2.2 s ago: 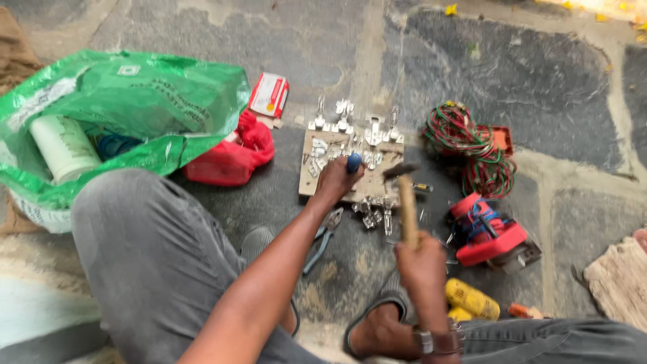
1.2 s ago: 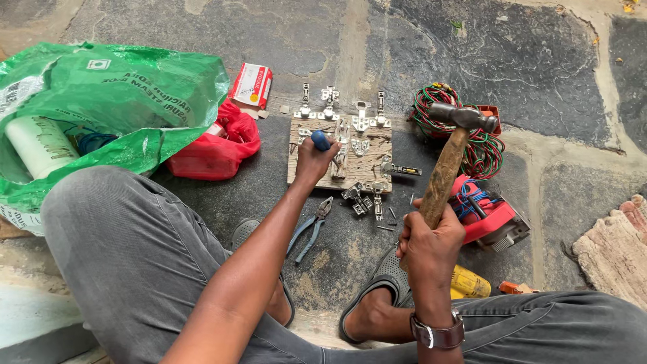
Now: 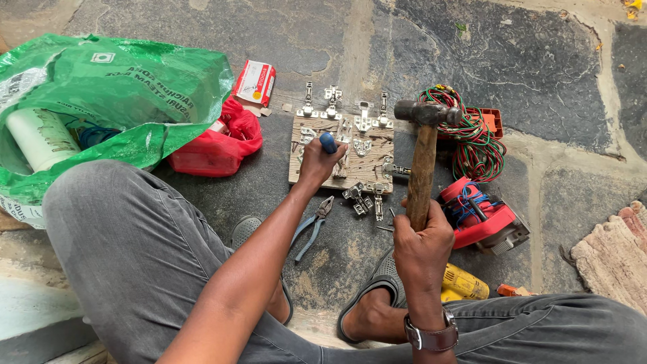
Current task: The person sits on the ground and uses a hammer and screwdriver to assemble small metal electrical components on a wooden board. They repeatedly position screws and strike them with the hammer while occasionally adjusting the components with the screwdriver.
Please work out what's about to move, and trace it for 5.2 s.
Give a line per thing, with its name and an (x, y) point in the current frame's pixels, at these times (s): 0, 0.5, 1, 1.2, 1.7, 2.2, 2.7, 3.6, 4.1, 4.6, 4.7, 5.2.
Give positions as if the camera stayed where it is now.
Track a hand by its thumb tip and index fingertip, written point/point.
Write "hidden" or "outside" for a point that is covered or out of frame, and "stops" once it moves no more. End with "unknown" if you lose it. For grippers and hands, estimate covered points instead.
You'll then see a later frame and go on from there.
wooden-handled ball-peen hammer: (422, 172) (422, 171) (377, 175) (415, 181) (434, 172) (426, 171) (421, 170) (442, 177) (523, 276) (424, 168) (401, 168) (407, 176)
blue-handled screwdriver: (330, 148) (332, 148) (347, 148) (351, 154) (302, 146) (322, 144) (332, 145) (340, 144) (349, 142) (354, 149) (355, 149) (335, 146)
left hand: (346, 149)/(342, 150) (346, 147)/(341, 156) (358, 149)/(351, 149) (359, 155)/(351, 160) (316, 137)/(315, 143) (335, 141)/(335, 139) (350, 144)/(343, 149) (355, 151)/(348, 150) (356, 151)/(356, 148) (361, 162)/(361, 158) (361, 158)/(362, 155) (341, 155)/(347, 151)
right hand: (402, 215)/(405, 206) (403, 211)/(408, 203) (376, 204)/(387, 192) (388, 211)/(400, 206) (395, 210)/(403, 205) (399, 213)/(402, 208) (398, 213)/(400, 207) (410, 208)/(417, 204) (422, 223)/(429, 225) (396, 207)/(406, 206) (385, 208)/(399, 203) (389, 212)/(392, 210)

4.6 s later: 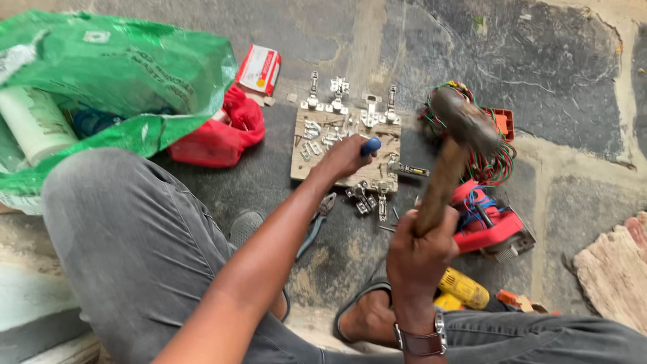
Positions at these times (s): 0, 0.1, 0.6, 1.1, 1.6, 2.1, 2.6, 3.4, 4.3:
wooden-handled ball-peen hammer: (443, 180) (417, 176) (422, 186) (422, 187) (456, 219) (390, 188) (442, 205) (444, 204) (415, 198)
blue-handled screwdriver: (365, 151) (365, 151) (344, 146) (338, 145) (354, 154) (359, 153) (327, 130) (338, 144) (356, 157)
left hand: (371, 164)/(371, 160) (371, 160)/(372, 157) (351, 155)/(357, 152) (348, 155)/(353, 153) (361, 161)/(361, 158) (365, 166)/(366, 162) (343, 134)/(344, 133) (354, 151)/(352, 151) (365, 164)/(368, 163)
right hand: (411, 219)/(421, 218) (398, 217)/(412, 212) (402, 222)/(404, 220) (404, 224)/(406, 222) (412, 229)/(425, 226) (383, 227)/(400, 220) (416, 246)/(420, 236) (417, 246)/(419, 237) (398, 226)/(407, 224)

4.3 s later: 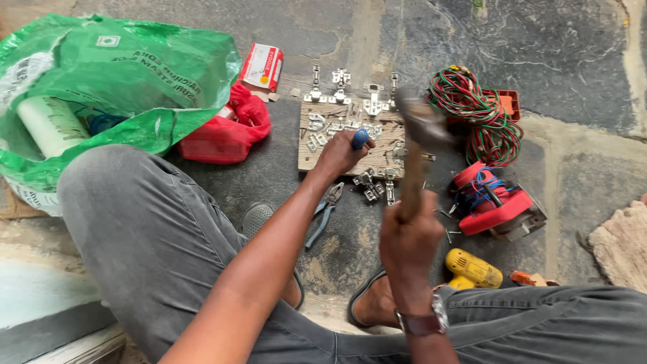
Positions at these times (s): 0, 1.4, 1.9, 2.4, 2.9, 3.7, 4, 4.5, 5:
wooden-handled ball-peen hammer: (413, 174) (446, 186) (438, 185) (423, 170) (439, 169) (429, 171) (429, 167) (407, 166) (436, 171)
blue-handled screwdriver: (357, 143) (355, 119) (348, 126) (360, 137) (337, 128) (343, 127) (352, 133) (334, 123) (351, 125)
left hand: (366, 149)/(370, 148) (366, 124)/(367, 119) (357, 130)/(357, 128) (370, 139)/(363, 145) (351, 127)/(347, 132) (362, 122)/(346, 137) (371, 130)/(356, 142) (352, 124)/(344, 134) (372, 122)/(355, 135)
right hand: (398, 202)/(407, 201) (419, 217)/(422, 208) (414, 217)/(416, 210) (405, 196)/(415, 194) (420, 210)/(425, 204) (414, 213)/(419, 209) (411, 207)/(416, 202) (399, 210)/(409, 208) (420, 210)/(425, 204)

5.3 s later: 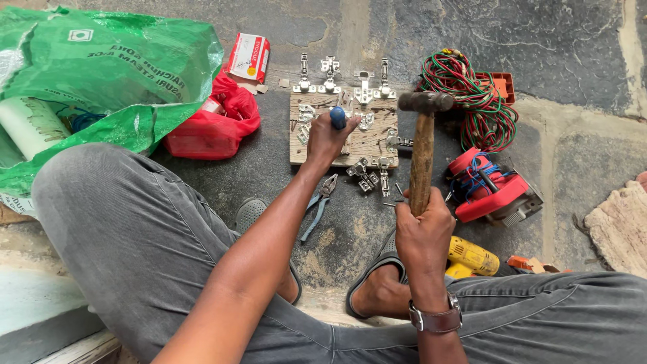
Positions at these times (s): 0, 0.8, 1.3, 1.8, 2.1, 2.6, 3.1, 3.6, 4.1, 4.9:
wooden-handled ball-peen hammer: (422, 162) (445, 182) (374, 165) (530, 190) (547, 230) (518, 214) (492, 200) (470, 187) (420, 159) (472, 164)
blue-handled screwdriver: (339, 122) (335, 119) (348, 126) (356, 102) (405, 165) (399, 143) (395, 135) (394, 131) (391, 129) (400, 135)
left hand: (359, 119)/(344, 133) (355, 118)/(342, 128) (367, 127)/(357, 129) (381, 99)/(372, 114) (409, 176)/(407, 164) (406, 145)/(406, 139) (402, 132)/(398, 136) (405, 134)/(393, 131) (407, 138)/(399, 138) (412, 137)/(404, 136)
right hand: (405, 200)/(411, 195) (409, 195)/(418, 195) (379, 197)/(392, 190) (446, 207)/(454, 203) (496, 224)/(483, 222) (463, 239)/(461, 229) (448, 231)/(447, 228) (455, 189)/(449, 189) (411, 185)/(414, 180) (439, 197)/(443, 191)

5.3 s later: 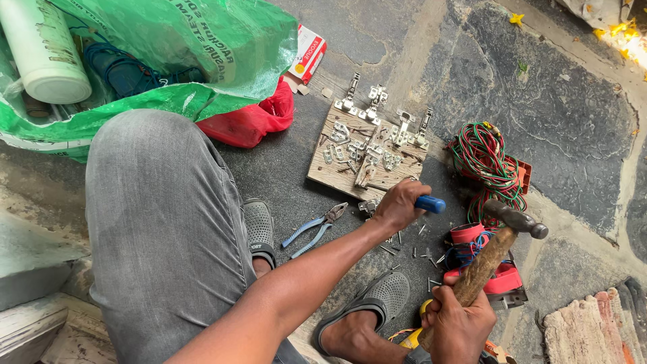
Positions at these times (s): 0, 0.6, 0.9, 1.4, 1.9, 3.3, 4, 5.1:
wooden-handled ball-peen hammer: (483, 266) (481, 267) (571, 323) (551, 303) (495, 271) (489, 261) (489, 262) (439, 261)
left hand: (432, 201)/(424, 205) (432, 201)/(421, 204) (432, 196)/(423, 203) (424, 196)/(412, 196) (426, 202)/(424, 202) (419, 200)/(417, 205) (420, 202)/(417, 206) (420, 199)/(413, 197)
right hand: (439, 285)/(447, 279) (439, 287)/(444, 283) (485, 295)/(498, 292) (471, 286)/(475, 287) (450, 284)/(460, 278) (445, 279)/(452, 273) (444, 281)/(452, 274) (410, 277)/(414, 273)

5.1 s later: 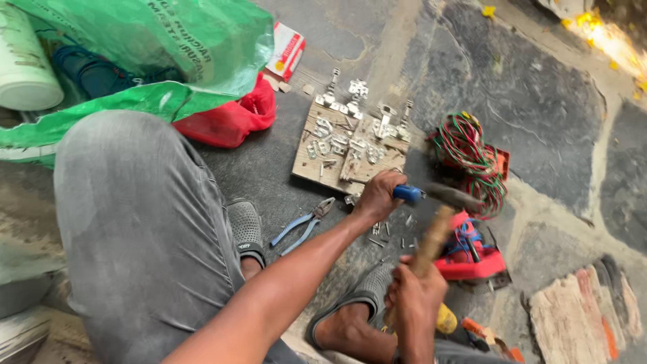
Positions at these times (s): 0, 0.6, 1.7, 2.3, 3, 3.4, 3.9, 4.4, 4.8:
wooden-handled ball-peen hammer: (430, 245) (463, 241) (471, 237) (538, 288) (431, 241) (477, 243) (473, 239) (479, 239) (528, 279)
blue-handled screwdriver: (397, 190) (396, 183) (407, 189) (404, 187) (399, 190) (403, 177) stops
right hand: (402, 262)/(406, 258) (429, 260)/(433, 257) (431, 257)/(436, 252) (469, 263)/(474, 261) (403, 252)/(405, 254) (433, 253)/(438, 254) (431, 252)/(434, 250) (435, 252)/(439, 249) (458, 251)/(461, 252)

